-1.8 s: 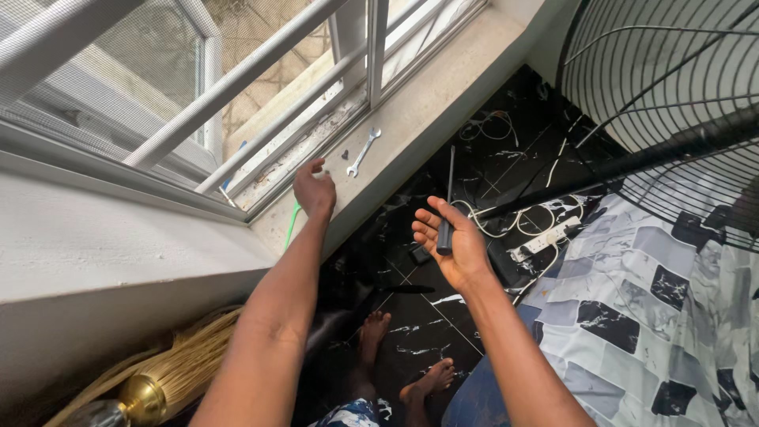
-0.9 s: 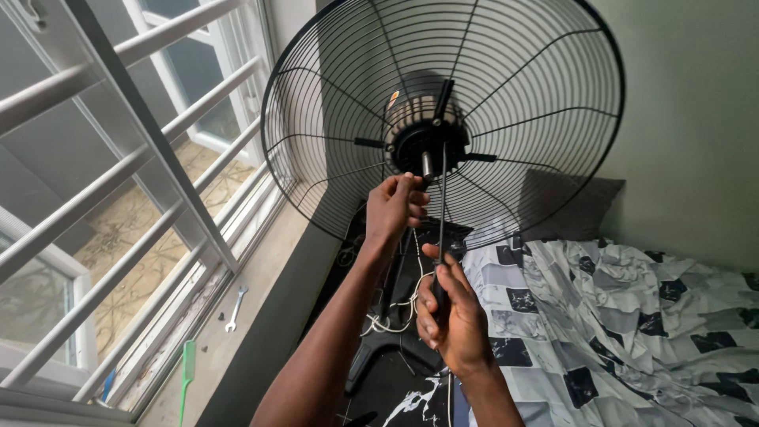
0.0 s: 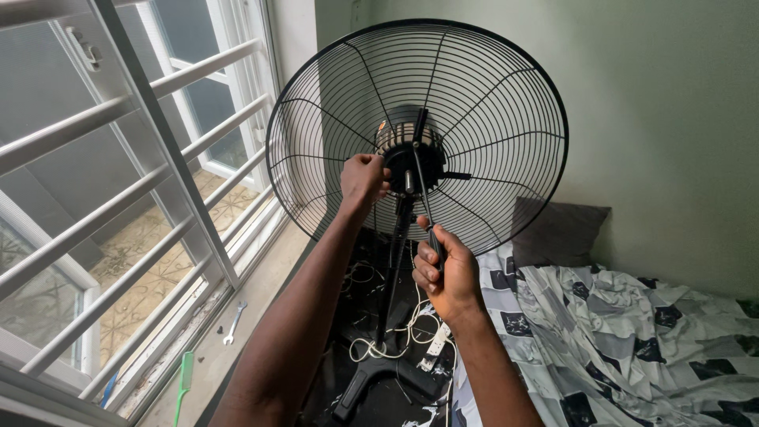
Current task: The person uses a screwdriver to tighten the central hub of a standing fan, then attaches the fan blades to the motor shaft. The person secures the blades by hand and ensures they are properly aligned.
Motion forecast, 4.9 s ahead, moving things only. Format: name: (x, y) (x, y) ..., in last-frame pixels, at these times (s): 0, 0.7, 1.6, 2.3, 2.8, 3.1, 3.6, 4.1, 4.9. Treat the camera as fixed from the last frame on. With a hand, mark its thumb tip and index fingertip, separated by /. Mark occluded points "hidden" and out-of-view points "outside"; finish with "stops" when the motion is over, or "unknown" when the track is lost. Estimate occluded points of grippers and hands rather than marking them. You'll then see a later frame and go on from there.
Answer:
black-handled screwdriver: (428, 213) (428, 206) (424, 188) (438, 184) (446, 178) (444, 186) (454, 219) (440, 206) (438, 198)
left hand: (376, 161)/(381, 162) (410, 169)/(415, 182) (420, 171)/(431, 189) (426, 171)/(432, 186) (424, 169)/(430, 182) (422, 173)/(431, 200) (426, 176)/(435, 183) (423, 167)/(431, 181) (423, 169)/(435, 185)
right hand: (438, 227)/(421, 224) (439, 218)/(424, 211) (435, 193)/(417, 192) (445, 187)/(432, 192) (454, 193)/(443, 196) (450, 199)/(435, 209) (461, 230)/(445, 221) (450, 219)/(432, 216) (440, 216)/(428, 210)

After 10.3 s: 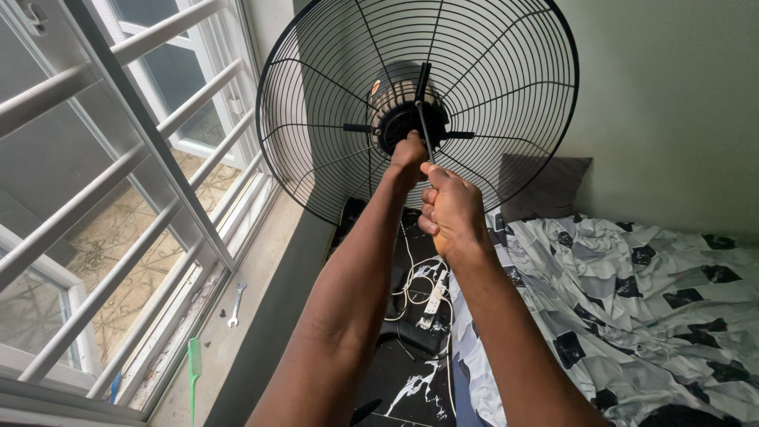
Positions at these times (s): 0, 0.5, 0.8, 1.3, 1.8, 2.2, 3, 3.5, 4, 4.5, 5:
black-handled screwdriver: (431, 154) (432, 149) (432, 144) (436, 161) (401, 204) (394, 206) (397, 203) (405, 209) (402, 216) (389, 211) (388, 207)
left hand: (413, 130)/(428, 149) (412, 132)/(422, 147) (409, 139)/(419, 153) (407, 134)/(421, 158) (366, 184)/(373, 191) (338, 180)/(332, 178) (358, 151)/(374, 152) (384, 145)/(392, 144) (386, 162)/(391, 158) (370, 157)/(371, 152) (371, 154)/(377, 152)
right hand: (433, 170)/(422, 165) (430, 160)/(420, 170) (431, 163)/(429, 179) (431, 179)/(435, 185) (402, 231)/(402, 220) (391, 225)/(389, 217) (401, 221)/(395, 209) (409, 228)/(404, 219) (404, 234)/(400, 236) (399, 218)/(382, 221) (395, 218)/(385, 219)

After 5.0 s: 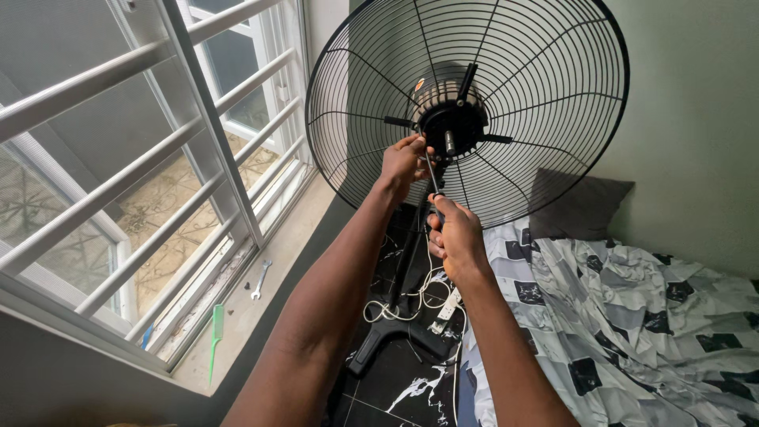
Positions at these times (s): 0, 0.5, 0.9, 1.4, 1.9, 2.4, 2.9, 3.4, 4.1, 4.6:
black-handled screwdriver: (434, 187) (434, 188) (434, 185) (438, 182) (434, 170) (436, 186) stops
left hand: (421, 139)/(426, 138) (424, 139)/(427, 138) (368, 122)/(362, 117) (479, 129)/(474, 150) (476, 129)/(475, 148) (351, 145)/(324, 138) (337, 136)/(314, 127) (324, 144)/(327, 132) (323, 156)/(329, 138) (325, 156)/(331, 138)
right hand: (440, 198)/(429, 199) (437, 198)/(428, 199) (436, 199)/(431, 204) (423, 220)/(427, 220) (422, 224)/(427, 223) (444, 203)/(432, 200) (443, 199)/(432, 194) (442, 197)/(432, 192) (445, 195)/(433, 193) (438, 194)/(429, 188)

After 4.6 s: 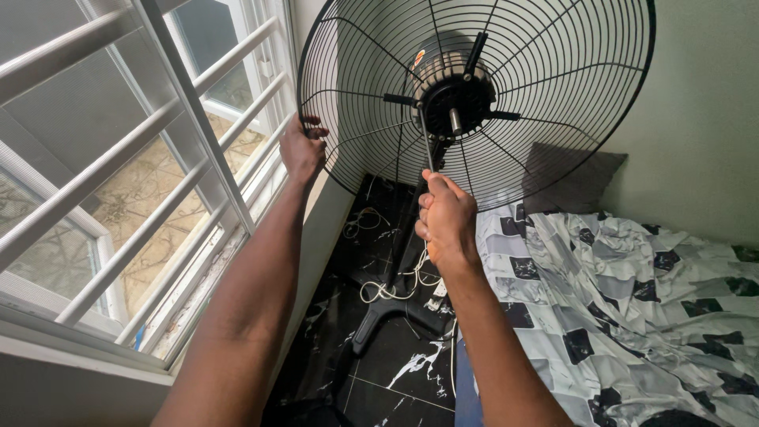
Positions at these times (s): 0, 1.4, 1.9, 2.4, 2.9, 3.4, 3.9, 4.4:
right hand: (432, 177)/(422, 171) (429, 182)/(416, 175) (424, 182)/(411, 175) (426, 182)/(413, 177) (427, 184)/(414, 178) (435, 184)/(421, 179) (423, 172)/(412, 164) (432, 162)/(432, 166)

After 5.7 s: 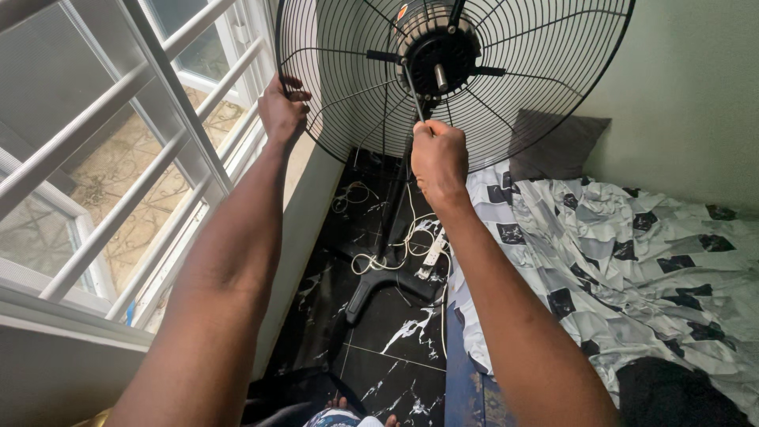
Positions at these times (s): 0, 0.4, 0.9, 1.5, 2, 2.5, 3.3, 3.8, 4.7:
black-handled screwdriver: (419, 114) (415, 123) (411, 125) (411, 119) (411, 127) (423, 152) (441, 155) stops
left hand: (295, 105)/(297, 87) (296, 120)/(266, 99) (412, 100)/(410, 117) (411, 97)/(412, 111) (406, 101)/(412, 107) (419, 120)/(423, 128) (439, 123)/(439, 134) stops
right hand: (418, 123)/(414, 146) (413, 133)/(408, 141) (417, 131)/(413, 138) (417, 129)/(412, 132) (411, 139)/(402, 134) (432, 160)/(421, 162) (453, 160)/(449, 171) stops

